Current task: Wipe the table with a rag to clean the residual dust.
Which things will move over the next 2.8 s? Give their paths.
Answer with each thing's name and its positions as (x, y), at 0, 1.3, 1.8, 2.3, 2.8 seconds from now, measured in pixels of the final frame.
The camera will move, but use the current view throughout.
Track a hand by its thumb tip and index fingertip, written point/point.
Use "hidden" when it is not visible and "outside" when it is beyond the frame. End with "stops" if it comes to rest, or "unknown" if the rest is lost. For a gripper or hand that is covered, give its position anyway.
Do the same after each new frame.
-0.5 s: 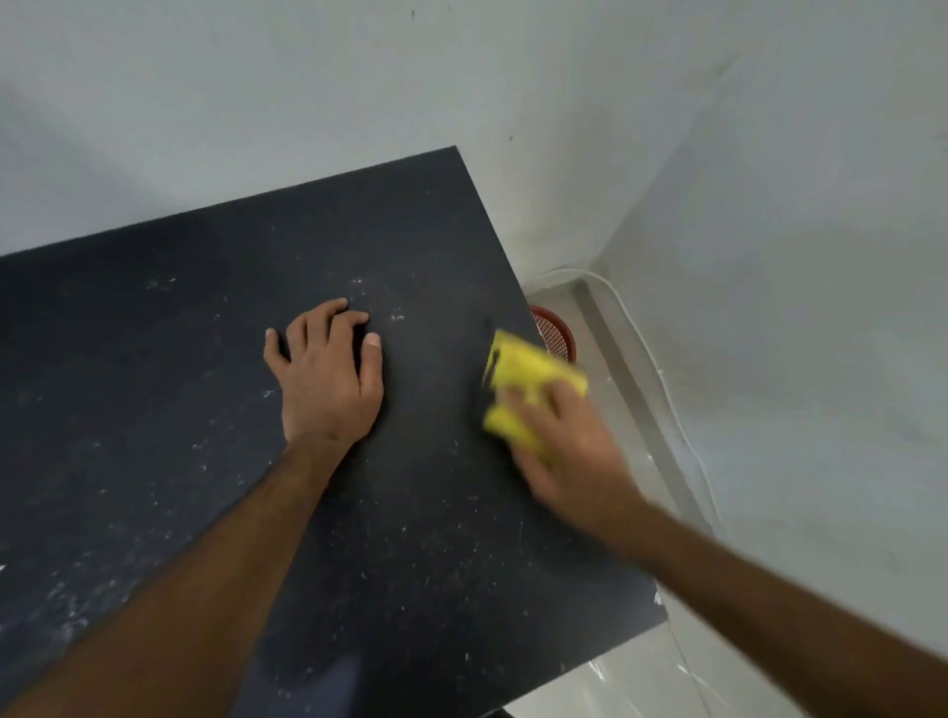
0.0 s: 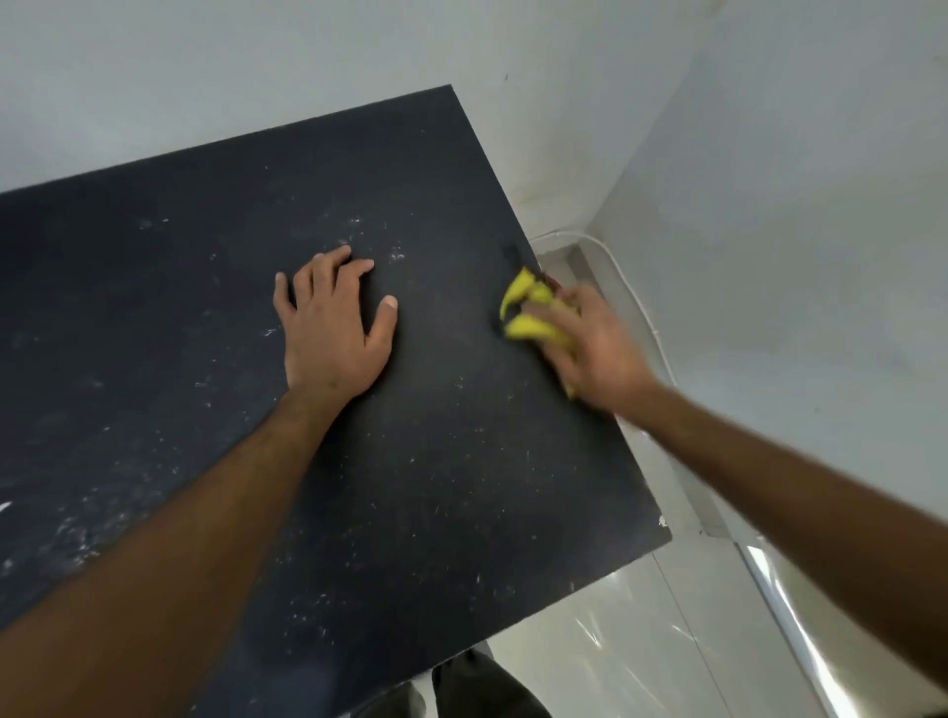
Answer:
yellow and black rag: (533, 312) (202, 190) outside outside outside
left hand: (387, 298)/(366, 269) (140, 324)/(112, 289) outside outside outside
right hand: (539, 336)/(526, 309) (237, 225)/(183, 176) outside outside outside

